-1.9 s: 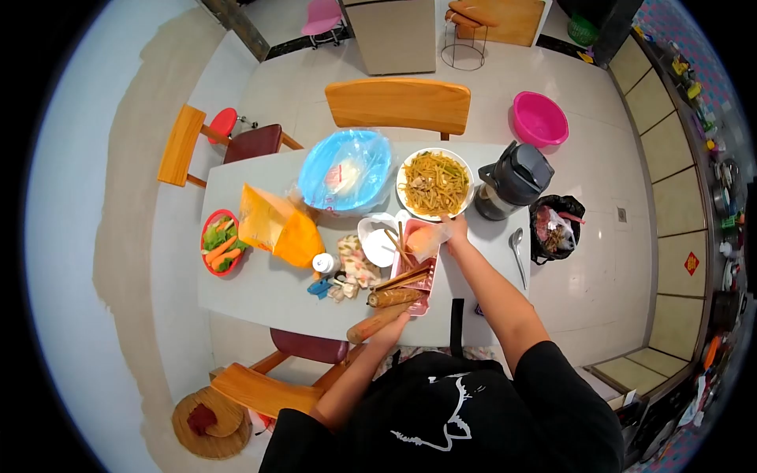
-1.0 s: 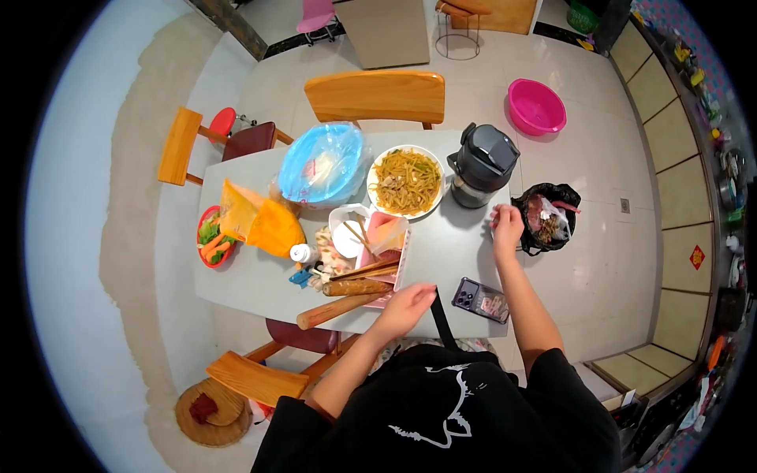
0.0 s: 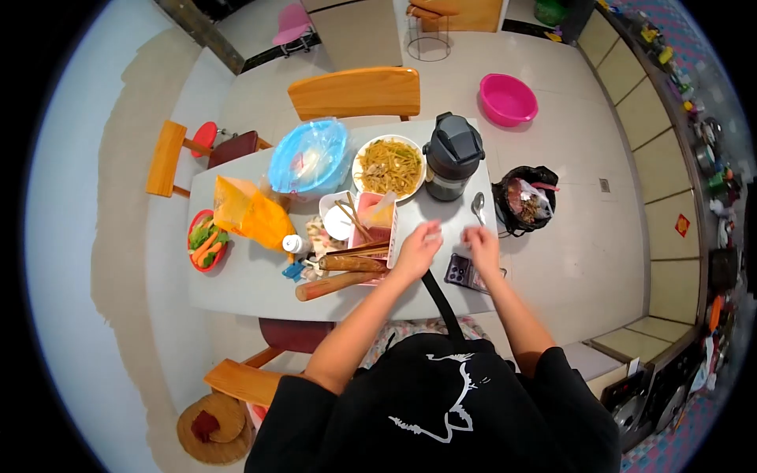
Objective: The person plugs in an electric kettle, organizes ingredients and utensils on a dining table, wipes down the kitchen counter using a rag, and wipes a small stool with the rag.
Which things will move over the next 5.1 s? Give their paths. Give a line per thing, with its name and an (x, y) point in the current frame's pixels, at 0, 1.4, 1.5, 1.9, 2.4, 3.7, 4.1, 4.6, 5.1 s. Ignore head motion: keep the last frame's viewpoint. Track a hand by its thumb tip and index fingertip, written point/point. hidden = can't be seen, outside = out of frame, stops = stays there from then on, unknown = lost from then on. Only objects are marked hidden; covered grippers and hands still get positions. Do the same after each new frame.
left hand: (438, 240)/(436, 222) (464, 283)/(465, 280) (455, 298)/(456, 294) (423, 383)/(425, 379) (423, 367)/(433, 362) (631, 126)/(631, 129) (640, 94)/(640, 96) (663, 93)/(663, 95) (660, 68)/(660, 70)
right hand: (469, 231)/(464, 233) (500, 259)/(497, 257) (485, 274)/(481, 274) (447, 359)/(444, 360) (460, 347)/(457, 346) (654, 153)/(652, 155) (664, 125)/(662, 125) (674, 131)/(673, 130) (671, 101)/(670, 101)

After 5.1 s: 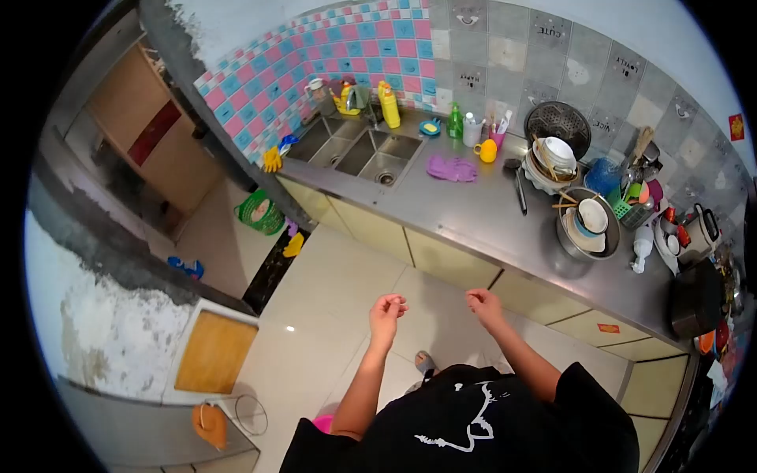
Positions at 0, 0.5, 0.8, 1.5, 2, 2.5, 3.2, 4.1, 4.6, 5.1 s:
purple rag: (452, 169) (452, 169) (447, 165) (430, 148) (447, 159) (472, 187) (481, 235) (435, 145) (425, 191) (432, 221)
left hand: (397, 299)/(401, 298) (413, 206)/(415, 206) (433, 178)/(432, 175) (426, 141)/(431, 135) (453, 156)/(463, 145) (478, 186)/(492, 177) (472, 241)/(496, 240) (423, 148)/(435, 143) (410, 192)/(424, 193) (415, 227)/(432, 230)
right hand: (472, 297)/(469, 294) (468, 208)/(467, 206) (460, 166)/(462, 159) (427, 156)/(433, 155) (439, 179)/(441, 180) (457, 213)/(458, 213) (489, 247)/(492, 246) (432, 150)/(436, 147) (415, 213)/(417, 212) (395, 237)/(397, 234)

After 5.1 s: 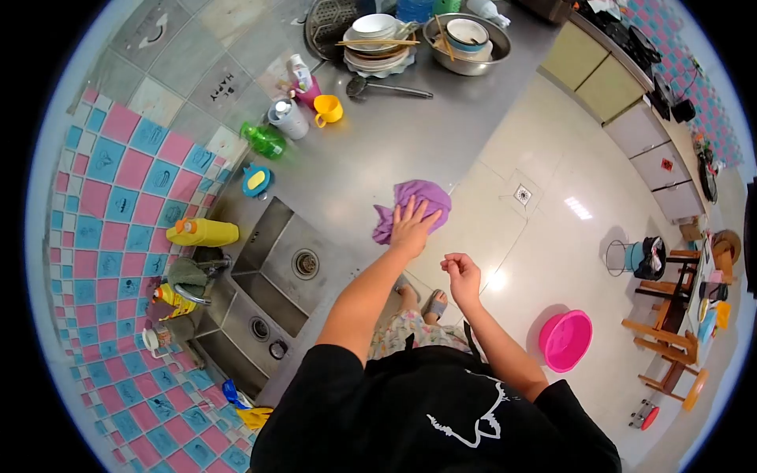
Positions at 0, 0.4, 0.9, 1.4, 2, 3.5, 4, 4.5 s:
purple rag: (414, 209) (378, 268) (310, 352) (266, 394) (343, 334) (650, 403) (649, 439) (663, 426)
left hand: (425, 233)/(438, 211) (382, 290)/(389, 268) (323, 367)/(315, 350) (278, 401)/(265, 394) (352, 345)/(351, 332) (665, 381)/(659, 385) (665, 421)/(658, 426) (677, 411)/(672, 415)
right hand: (451, 260)/(446, 257) (439, 298)/(434, 295) (354, 360)/(351, 358) (322, 396)/(320, 393) (429, 401)/(427, 397) (647, 423)/(654, 409) (635, 459)/(642, 451) (657, 440)/(660, 429)

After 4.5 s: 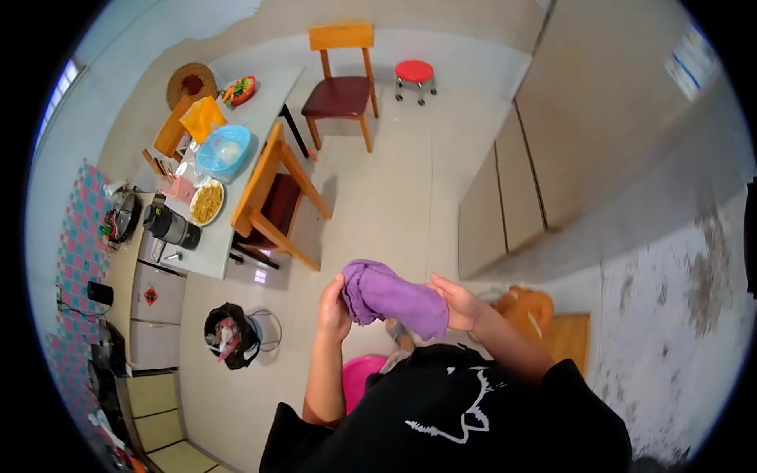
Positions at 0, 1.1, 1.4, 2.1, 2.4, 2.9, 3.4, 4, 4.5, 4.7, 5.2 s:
purple rag: (393, 298) (381, 54) (411, 36) (468, 43) (449, 33) (410, 32) (413, 60) (417, 78) (421, 80) stops
small red wheeled stool: (414, 73) (414, 73) (414, 73) (414, 73) (414, 73) (414, 73) (414, 73) (413, 75) (414, 87) (414, 94) (407, 97)
left hand: (338, 273)/(358, 272) (361, 45)/(369, 50) (406, 30)/(408, 32) (465, 36)/(463, 36) (446, 27)/(442, 28) (409, 31)/(402, 33) (409, 59)/(406, 61) (418, 77)/(416, 79) (422, 79)/(419, 83) stops
right hand: (436, 271)/(406, 292) (392, 48)/(384, 54) (425, 37)/(422, 40) (479, 48)/(478, 50) (461, 38)/(461, 39) (429, 41)/(428, 42) (431, 62)/(430, 63) (420, 83)/(415, 79) (423, 86)/(419, 83) (422, 84)/(423, 79) (418, 86)/(420, 87)

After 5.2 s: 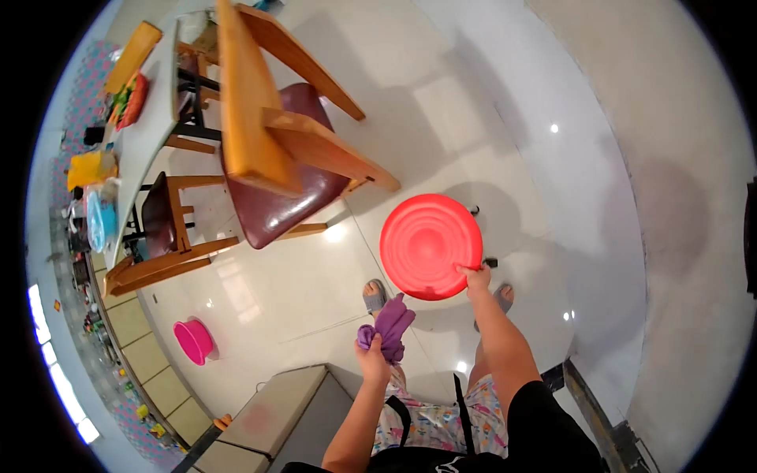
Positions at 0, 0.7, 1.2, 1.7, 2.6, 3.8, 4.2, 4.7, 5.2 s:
purple rag: (388, 328) (316, 385) (285, 416) (200, 418) (160, 420) (171, 443) (165, 438) (154, 419) (148, 402)
small red wheeled stool: (431, 246) (456, 306) (304, 402) (190, 396) (141, 387) (155, 418) (153, 416) (147, 402) (149, 390)
left hand: (378, 337)/(370, 331) (308, 384)/(305, 380) (277, 408)/(280, 400) (198, 416)/(198, 411) (159, 417)/(158, 417) (169, 440)/(168, 440) (164, 436)/(163, 435) (151, 417)/(152, 415) (145, 397)/(148, 397)
right hand: (457, 263)/(473, 259) (466, 321)/(488, 307) (304, 459)/(297, 439) (147, 420)/(135, 400) (117, 372)/(114, 364) (137, 406)/(137, 402) (138, 404)/(139, 400) (135, 392)/(137, 387) (142, 383)/(145, 377)

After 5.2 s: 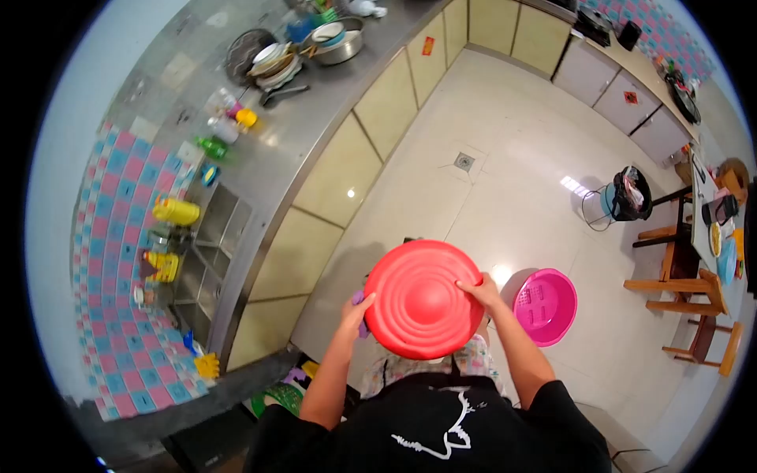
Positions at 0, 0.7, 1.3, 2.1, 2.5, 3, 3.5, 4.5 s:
purple rag: (360, 307) (378, 293) (394, 290) (389, 307) (388, 307) (388, 309) (387, 329) (385, 332)
small red wheeled stool: (423, 299) (415, 303) (417, 311) (415, 324) (415, 325) (415, 327) (414, 345) (414, 349)
left hand: (373, 295)/(374, 297) (387, 296)/(384, 299) (409, 307)/(405, 283) (404, 319)/(398, 301) (405, 319)/(398, 301) (404, 322)/(397, 304) (405, 340)/(397, 324) (402, 345)/(395, 330)
right hand: (458, 285)/(473, 278) (437, 299)/(453, 300) (420, 314)/(429, 314) (415, 325)/(424, 327) (415, 325)/(424, 327) (414, 325)/(422, 328) (412, 347)/(422, 348) (412, 349)/(420, 350)

